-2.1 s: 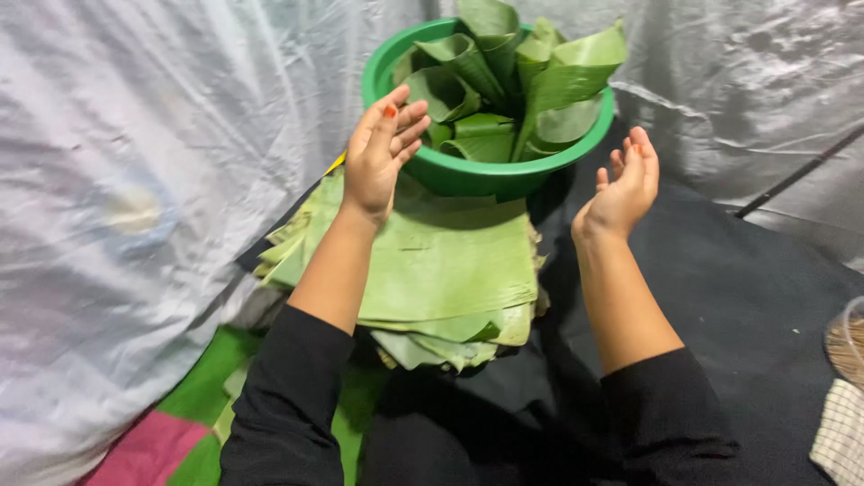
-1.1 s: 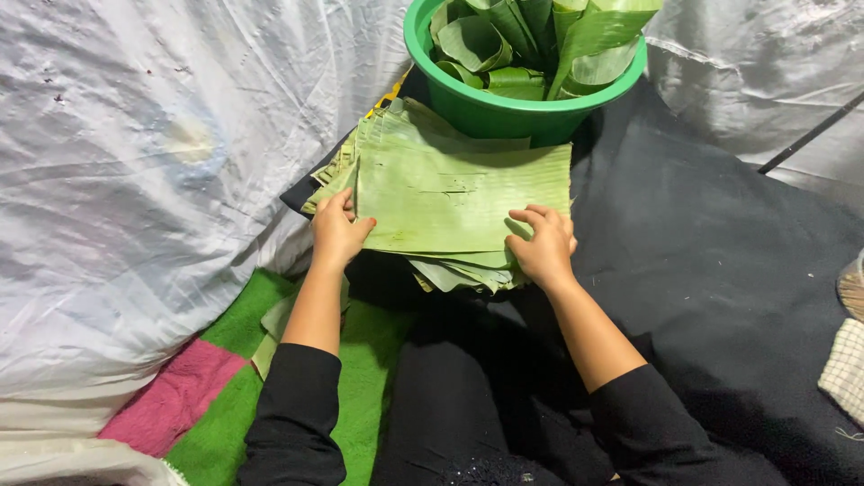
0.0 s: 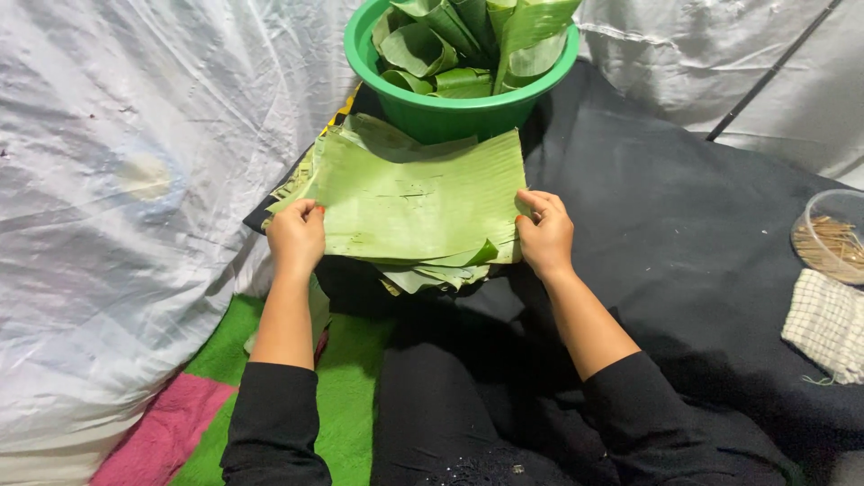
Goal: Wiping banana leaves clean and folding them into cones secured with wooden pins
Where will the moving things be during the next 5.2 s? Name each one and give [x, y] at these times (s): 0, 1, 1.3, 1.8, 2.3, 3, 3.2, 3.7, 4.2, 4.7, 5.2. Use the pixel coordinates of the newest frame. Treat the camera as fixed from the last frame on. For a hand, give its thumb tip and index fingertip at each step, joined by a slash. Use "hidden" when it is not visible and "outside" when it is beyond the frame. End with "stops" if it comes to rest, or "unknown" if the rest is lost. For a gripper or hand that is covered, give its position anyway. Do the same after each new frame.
flat rectangular banana leaf: [419, 201] [528, 187] [610, 202] [695, 235] [687, 256] [680, 256] [686, 258] [688, 257] [684, 259] stops
white checkered cloth: [828, 324] [828, 324] [828, 324] [828, 324] [828, 324] [828, 324] [861, 322] [860, 323] [834, 283] [661, 253] [757, 281]
left hand: [319, 211]/[321, 209] [404, 191]/[406, 191] [477, 195]/[482, 193] [569, 209]/[572, 208] [584, 227]/[584, 203] [580, 241]/[584, 228] [585, 240]/[589, 231] [577, 234]/[586, 222] [578, 237]/[584, 227] stops
right hand: [520, 222]/[520, 193] [635, 228]/[652, 192] [716, 255]/[741, 221] [795, 298]/[825, 267] [787, 314]/[796, 290] [805, 313]/[793, 298] [821, 319]/[852, 305] [842, 326]/[841, 308] [840, 296]/[840, 279] [614, 257]/[620, 230] [727, 277]/[734, 251]

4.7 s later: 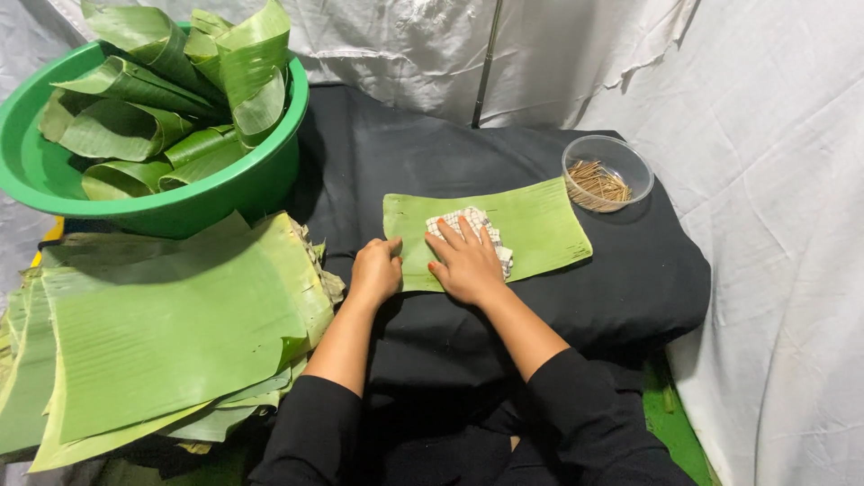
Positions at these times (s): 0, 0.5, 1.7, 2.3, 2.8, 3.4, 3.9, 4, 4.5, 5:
white checkered cloth: [468, 243] [546, 234] [534, 231] [503, 223] [513, 222] [525, 211] [495, 221] [468, 227] [544, 223] [488, 237]
right hand: [430, 265]/[426, 236] [524, 242]/[522, 217] [509, 237]/[514, 214] [476, 233]/[478, 208] [485, 226]/[490, 205] [501, 213]/[505, 192] [468, 222]/[473, 203] [445, 235]/[442, 215] [517, 226]/[524, 203] [459, 250]/[464, 222]

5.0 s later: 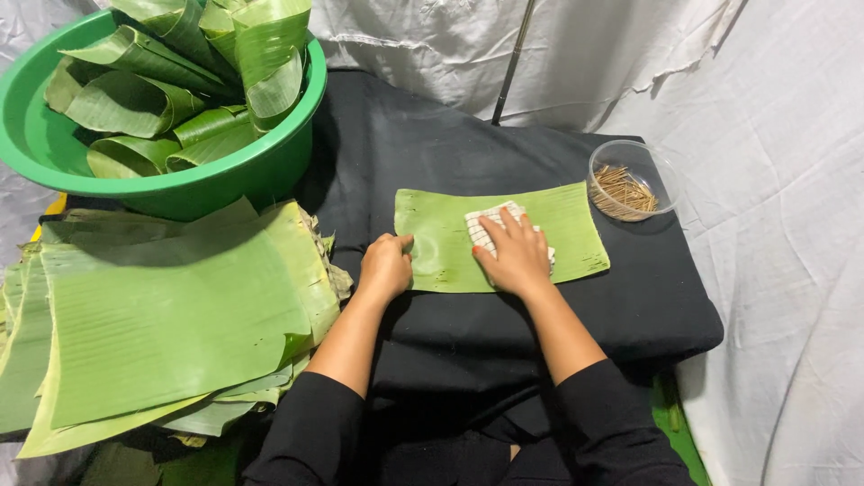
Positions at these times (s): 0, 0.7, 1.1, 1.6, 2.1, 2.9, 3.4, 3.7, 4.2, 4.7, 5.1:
white checkered cloth: [506, 236] [569, 247] [492, 248] [570, 253] [492, 251] [531, 240] [536, 216] [564, 215] [487, 233] [570, 236] [500, 252]
right hand: [476, 248]/[482, 220] [537, 250]/[547, 224] [466, 263]/[467, 235] [544, 259]/[549, 234] [467, 264]/[466, 234] [501, 245]/[507, 219] [509, 218]/[514, 195] [535, 213]/[544, 191] [463, 243]/[460, 216] [545, 237]/[551, 213] [474, 263]/[475, 235]

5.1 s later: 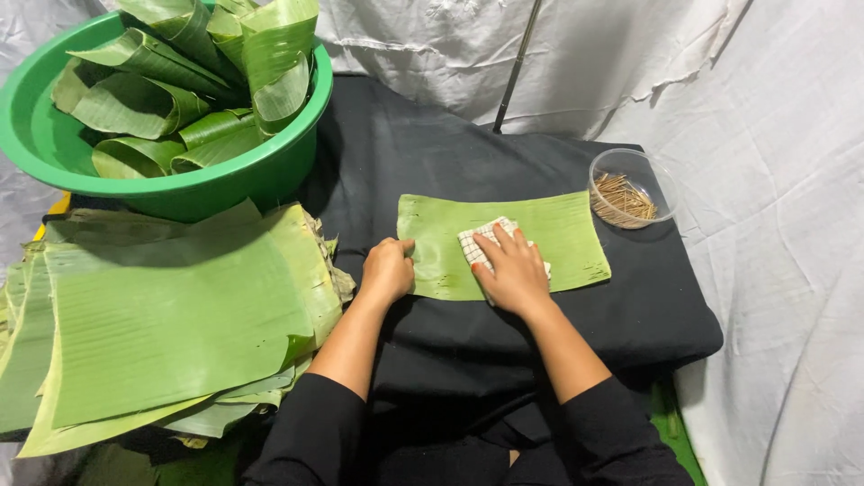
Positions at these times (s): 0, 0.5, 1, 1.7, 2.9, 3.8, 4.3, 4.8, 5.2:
white checkered cloth: [501, 254] [576, 256] [489, 257] [542, 257] [495, 252] [537, 244] [497, 258] stops
left hand: [406, 261]/[412, 244] [407, 261]/[413, 244] [408, 259]/[414, 246] [409, 260]/[413, 244] [408, 260]/[415, 247] [409, 260]/[417, 250] [401, 257]/[414, 234] [413, 248]/[411, 225] [526, 249]/[513, 228]
right hand: [476, 265]/[476, 237] [551, 260]/[557, 233] [466, 276]/[464, 244] [515, 263]/[521, 235] [466, 261]/[474, 233] [506, 244]/[519, 222] [557, 252]/[564, 234] [562, 263]/[567, 240] [560, 262]/[565, 240]

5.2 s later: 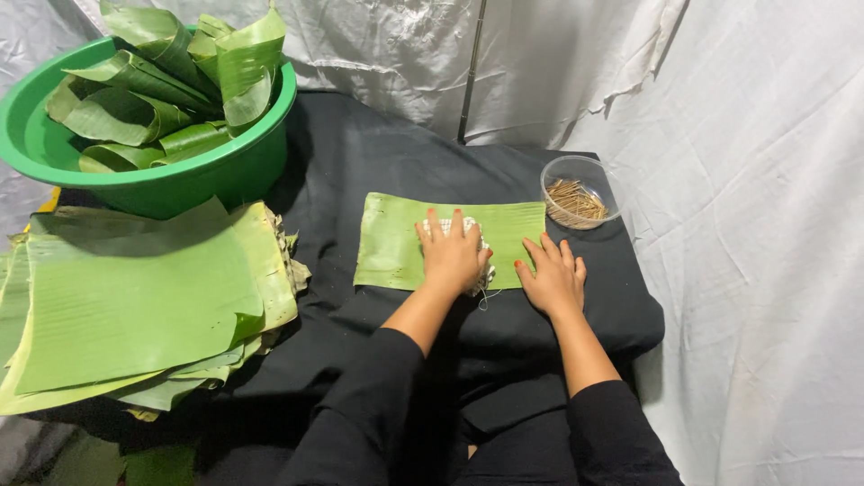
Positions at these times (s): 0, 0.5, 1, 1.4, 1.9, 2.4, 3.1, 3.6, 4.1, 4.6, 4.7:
white checkered cloth: [456, 252] [429, 252] [388, 248] [452, 257] [385, 249] [446, 248] [387, 236] [452, 243] [388, 226] [452, 239] [455, 239]
left hand: [485, 250]/[475, 230] [463, 262]/[449, 236] [432, 249]/[408, 228] [485, 267]/[474, 241] [416, 253]/[401, 229] [485, 256]/[468, 232] [424, 238]/[404, 216] [489, 249]/[472, 224] [423, 228]/[406, 207] [492, 249]/[479, 223] [490, 248]/[479, 224]

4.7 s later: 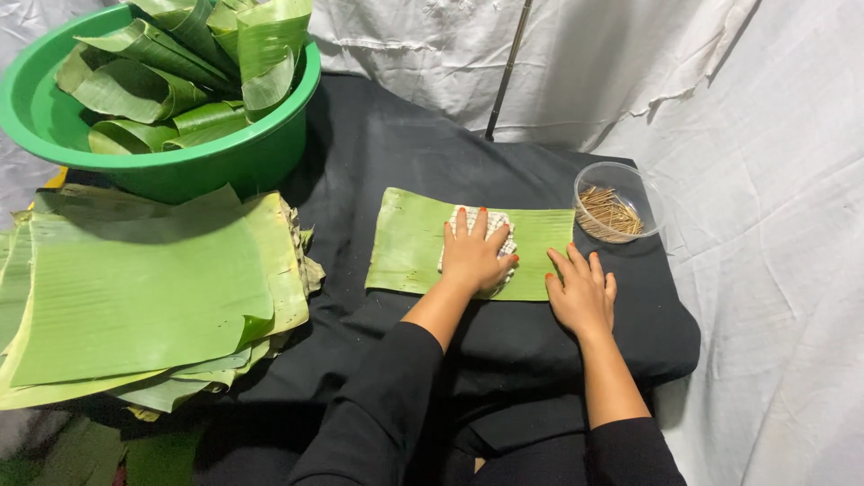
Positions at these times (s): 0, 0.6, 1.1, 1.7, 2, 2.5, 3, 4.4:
white checkered cloth: [478, 244] [405, 229] [455, 254] [400, 250] [467, 259] [452, 270] [418, 260] [475, 256]
left hand: [514, 255]/[504, 229] [438, 230]/[422, 210] [490, 261]/[477, 236] [435, 250]/[419, 227] [507, 269]/[490, 242] [485, 283]/[476, 255] [457, 266]/[438, 240] [513, 270]/[503, 243]

